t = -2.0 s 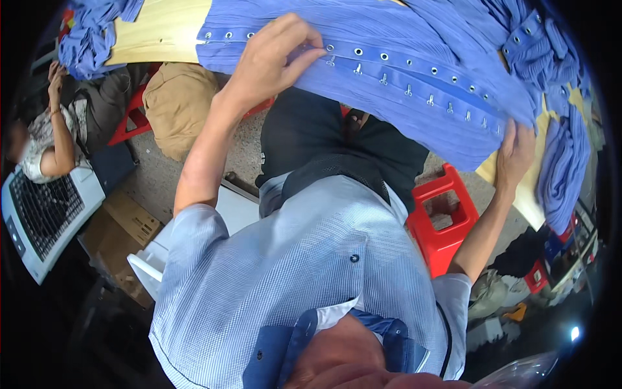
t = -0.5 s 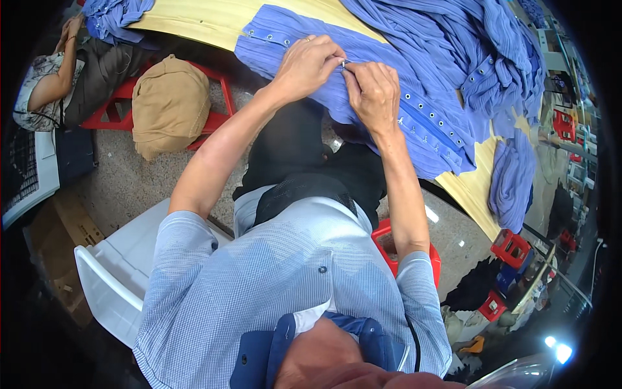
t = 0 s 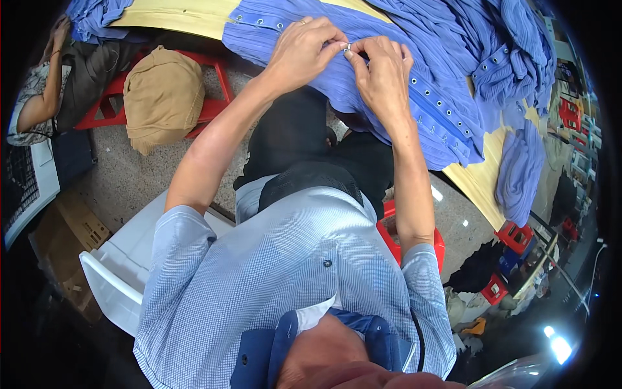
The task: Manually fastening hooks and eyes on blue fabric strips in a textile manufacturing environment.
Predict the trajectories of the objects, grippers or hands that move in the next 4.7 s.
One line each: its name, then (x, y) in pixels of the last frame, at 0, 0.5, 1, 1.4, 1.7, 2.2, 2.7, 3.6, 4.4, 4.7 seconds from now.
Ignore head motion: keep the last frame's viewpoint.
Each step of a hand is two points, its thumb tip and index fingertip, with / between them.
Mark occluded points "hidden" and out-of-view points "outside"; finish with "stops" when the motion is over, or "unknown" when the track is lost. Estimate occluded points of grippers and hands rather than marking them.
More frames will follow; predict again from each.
blue ribbed garment with hooks and eyelets: (363, 60) (359, 56) (357, 53) (365, 65) (369, 61) (371, 64) (372, 72) (365, 64) (365, 68) (373, 73)
left hand: (342, 44)/(340, 40) (342, 43)/(338, 40) (339, 41)/(337, 38) (334, 49)/(335, 49) (331, 50)/(332, 49) (325, 71)/(341, 55) (354, 63)/(363, 56) (353, 59)/(359, 57) (350, 78)/(362, 64) (357, 77)/(367, 61)
right hand: (350, 54)/(355, 52) (349, 61)/(343, 53) (350, 59)/(342, 48) (348, 64)/(343, 53) (344, 57)/(344, 50) (360, 86)/(363, 74) (362, 87)/(361, 73) (367, 69)/(366, 68) (377, 84)/(380, 79) (384, 103)/(382, 88)

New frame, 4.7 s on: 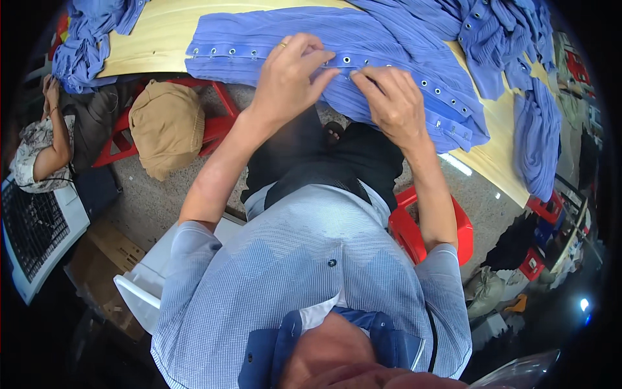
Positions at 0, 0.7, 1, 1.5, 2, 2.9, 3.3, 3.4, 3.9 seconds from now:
blue ribbed garment with hooks and eyelets: (344, 62) (345, 63) (343, 59) (344, 59) (344, 60) (343, 65) (355, 72) stops
left hand: (330, 71)/(334, 52) (339, 59)/(343, 54) (339, 59)/(343, 55) (339, 60)/(344, 56) (338, 61)/(342, 58) (341, 88)/(348, 73) (349, 89)/(358, 74) (351, 84)/(363, 72) (349, 76)/(358, 69)
right hand: (365, 91)/(358, 76) (355, 74)/(355, 68) (351, 69)/(357, 67) (350, 68)/(360, 66) (350, 69)/(363, 69) (375, 88)/(381, 83) (375, 103)/(378, 88) (368, 102)/(370, 86) (369, 97)/(365, 85)

